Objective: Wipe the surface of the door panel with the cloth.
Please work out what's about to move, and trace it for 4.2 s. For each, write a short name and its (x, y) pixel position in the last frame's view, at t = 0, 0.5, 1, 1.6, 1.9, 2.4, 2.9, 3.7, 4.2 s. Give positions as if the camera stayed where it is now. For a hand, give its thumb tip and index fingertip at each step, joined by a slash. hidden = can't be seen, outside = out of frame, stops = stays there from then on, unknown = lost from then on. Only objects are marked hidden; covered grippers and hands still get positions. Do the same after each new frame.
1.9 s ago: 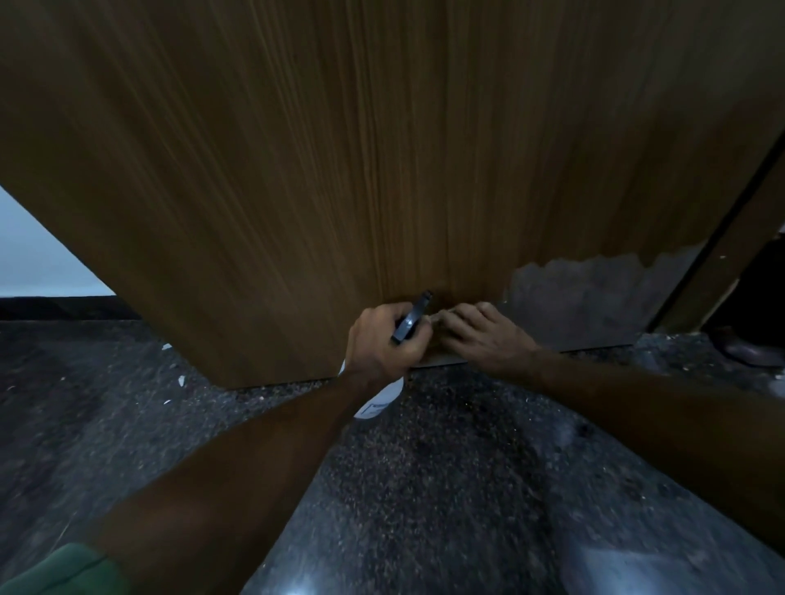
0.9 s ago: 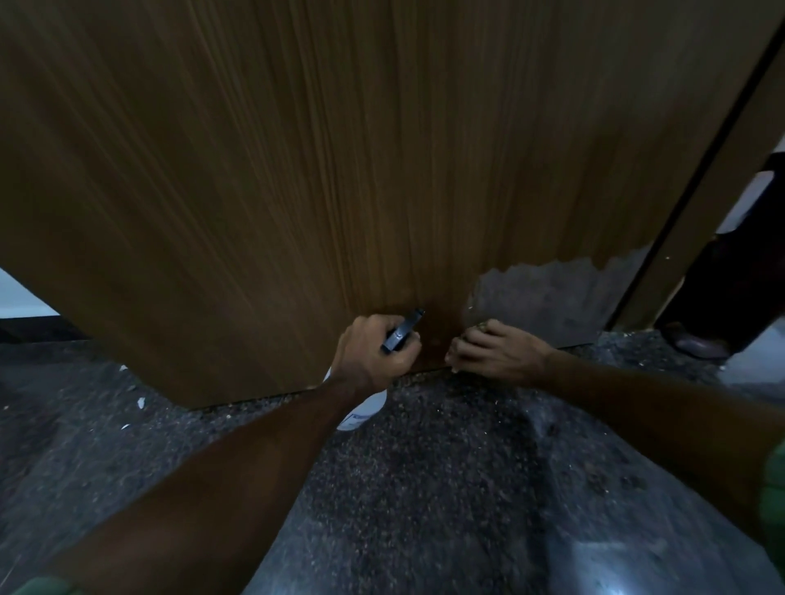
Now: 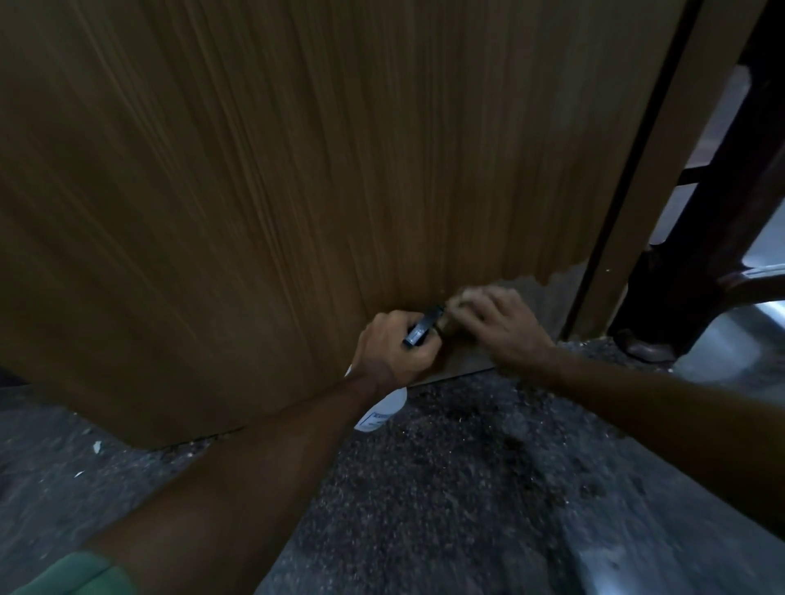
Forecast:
white spray bottle with black trigger: (385, 388) (412, 381) (449, 368) (454, 383) (466, 387) (441, 393) (402, 390) (416, 395) (449, 394)
yellow and black checked cloth: (460, 309) (474, 296) (506, 325) (561, 286) (545, 317) (529, 343) (450, 360) (522, 354) (553, 335)
left hand: (431, 332)/(417, 352) (453, 319)/(439, 339) (491, 306)/(478, 327) (517, 331)/(497, 350) (522, 327)/(504, 345) (487, 338)/(470, 354) (445, 330)/(432, 348) (463, 336)/(444, 357) (500, 341)/(486, 359)
right hand: (475, 326)/(455, 301) (493, 310)/(481, 282) (523, 342)/(503, 324) (572, 299)/(572, 264) (566, 332)/(550, 310) (553, 360)/(528, 336) (456, 367)/(437, 355) (527, 361)/(522, 359) (571, 342)/(550, 334)

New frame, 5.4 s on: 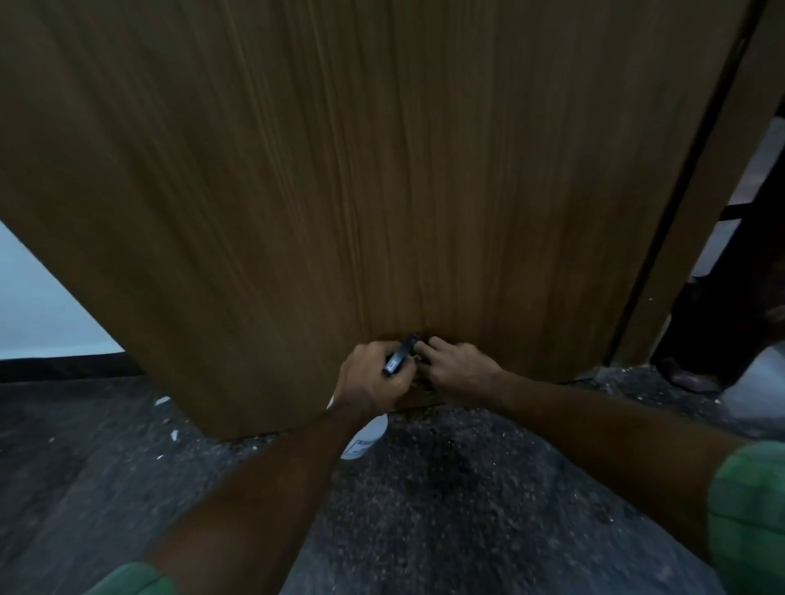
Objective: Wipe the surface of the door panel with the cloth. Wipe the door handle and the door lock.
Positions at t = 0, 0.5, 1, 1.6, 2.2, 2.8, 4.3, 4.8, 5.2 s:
white spray bottle with black trigger: (368, 418) (392, 396) hidden hidden hidden hidden hidden hidden hidden
yellow and black checked cloth: (422, 366) (452, 334) outside hidden hidden hidden hidden hidden hidden
brown wooden door: (368, 184) (368, 184) (368, 184) (368, 184) outside hidden hidden hidden hidden
left hand: (411, 358)/(402, 373) (438, 329)/(425, 340) outside unknown
right hand: (441, 389)/(421, 359) (464, 351)/(454, 317) outside unknown

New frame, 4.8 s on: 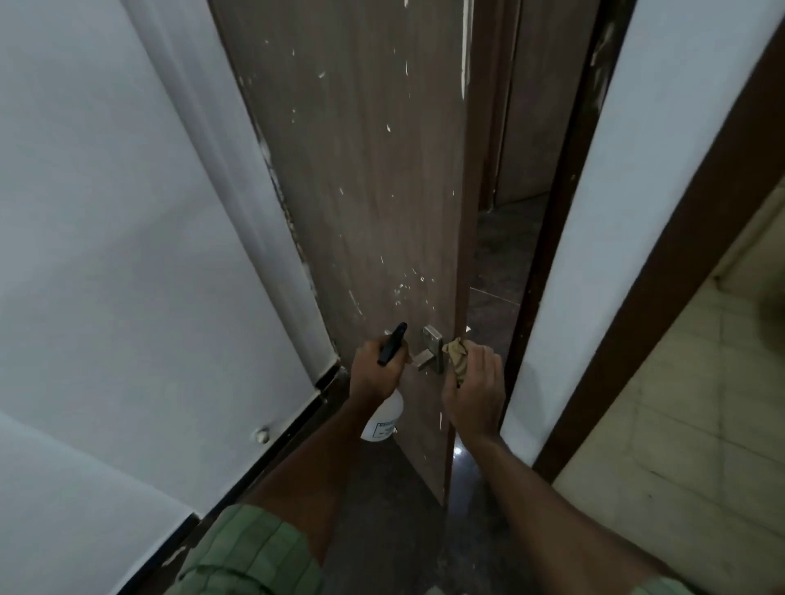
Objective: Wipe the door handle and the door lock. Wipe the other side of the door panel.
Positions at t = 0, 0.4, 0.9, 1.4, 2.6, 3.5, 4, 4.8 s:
white spray bottle with black trigger: (383, 404) (412, 359) (405, 302) (400, 289) outside outside outside outside
yellow and black checked cloth: (456, 361) (451, 310) (469, 279) (464, 279) outside outside outside outside
brown wooden door: (374, 209) (406, 185) (413, 154) (411, 136) outside stops
left hand: (402, 345)/(406, 361) (436, 311)/(436, 324) (443, 267)/(432, 283) (440, 262)/(434, 266) outside outside outside outside
right hand: (458, 364)/(463, 352) (455, 312)/(461, 300) (463, 277)/(479, 270) (463, 272)/(473, 269) outside outside outside outside

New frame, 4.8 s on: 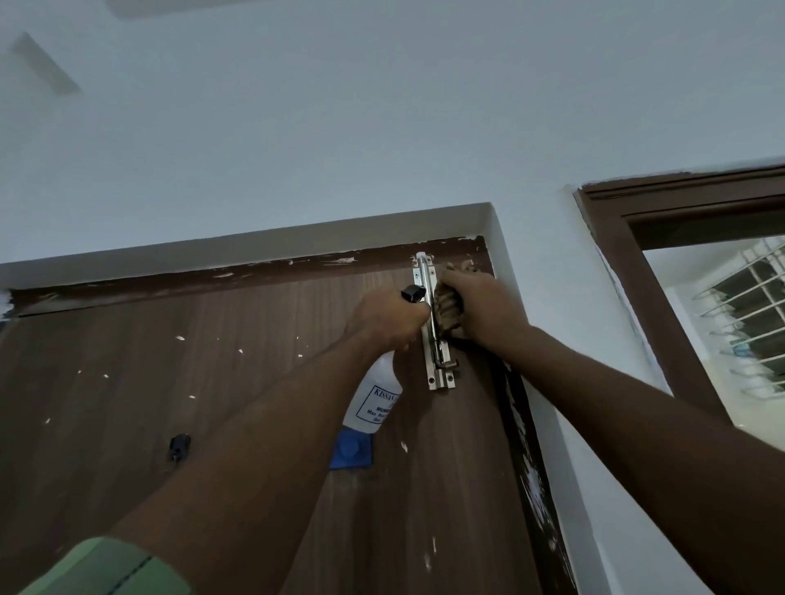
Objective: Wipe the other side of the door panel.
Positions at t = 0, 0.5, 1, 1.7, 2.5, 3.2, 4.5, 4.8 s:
white spray bottle with black trigger: (379, 378) (376, 384) (373, 380) (358, 391) (290, 407) (278, 407) (190, 426) (172, 424)
yellow and black checked cloth: (451, 307) (441, 319) (444, 302) (422, 265) (372, 342) (359, 333) (283, 364) (280, 311)
left hand: (417, 304)/(416, 325) (415, 307)/(412, 326) (415, 306)/(411, 323) (405, 314)/(399, 332) (349, 336)/(336, 345) (339, 333)/(328, 344) (264, 344)/(245, 362) (241, 348)/(226, 361)
right hand: (453, 328)/(444, 297) (450, 318)/(441, 295) (453, 308)/(439, 304) (452, 292)/(428, 249) (379, 356)/(356, 321) (381, 350)/(343, 328) (299, 371)/(257, 356) (289, 336)/(264, 306)

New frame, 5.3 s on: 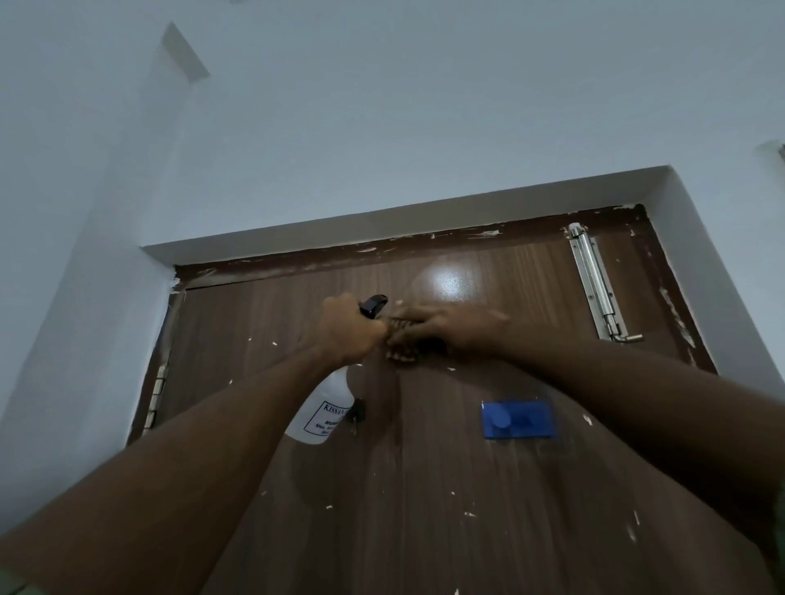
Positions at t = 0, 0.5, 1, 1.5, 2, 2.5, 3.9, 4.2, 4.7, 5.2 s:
white spray bottle with black trigger: (328, 390) (310, 408) (307, 390) (276, 395) (245, 402) (210, 400) (160, 414) (159, 414) (127, 415) (105, 412)
yellow and black checked cloth: (405, 336) (414, 287) (410, 284) (370, 295) (323, 351) (319, 297) (249, 327) (250, 312) (203, 357) (209, 316)
left hand: (384, 316)/(369, 334) (365, 333)/(350, 345) (357, 321)/(344, 327) (332, 323)/(321, 336) (309, 327)/(294, 343) (272, 330)/(262, 343) (215, 343)/(208, 354) (204, 345)/(206, 356) (175, 342)/(178, 354) (159, 337)/(161, 351)
right hand: (429, 345)/(389, 331) (431, 309)/(405, 274) (425, 308)/(404, 270) (377, 315)/(356, 286) (344, 355)/(301, 342) (334, 309)/(306, 286) (257, 342)/(239, 314) (252, 329)/(240, 303) (215, 368)/(194, 351) (207, 330)/(198, 312)

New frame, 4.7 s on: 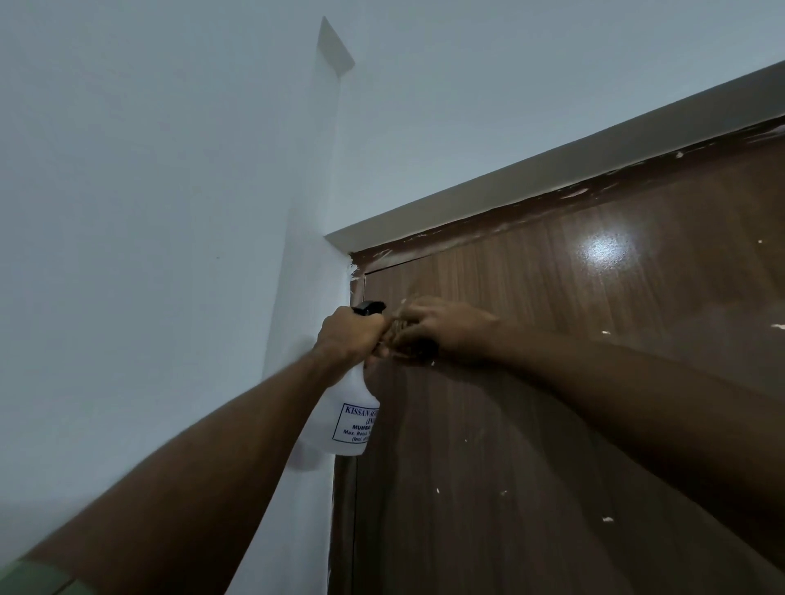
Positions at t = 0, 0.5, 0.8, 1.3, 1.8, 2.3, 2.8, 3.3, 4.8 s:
white spray bottle with black trigger: (346, 399) (327, 394) (306, 412) (306, 408) (315, 461) (306, 485) (303, 479) (314, 491) (417, 469)
yellow and black checked cloth: (404, 337) (399, 296) (378, 316) (365, 282) (365, 324) (360, 361) (357, 407) (380, 429) (478, 437)
left hand: (378, 322)/(381, 335) (364, 318)/(366, 332) (345, 335)/(351, 353) (342, 330)/(348, 345) (354, 377)/(359, 392) (348, 394)/(352, 411) (346, 385)/(351, 408) (366, 396)/(369, 418) (454, 369)/(453, 388)
right hand: (418, 349)/(393, 332) (400, 311)/(387, 293) (380, 327)/(364, 314) (372, 298)/(370, 277) (371, 325)/(370, 316) (376, 374)/(366, 356) (372, 430)/(365, 402) (399, 435)/(383, 421) (506, 462)/(476, 431)

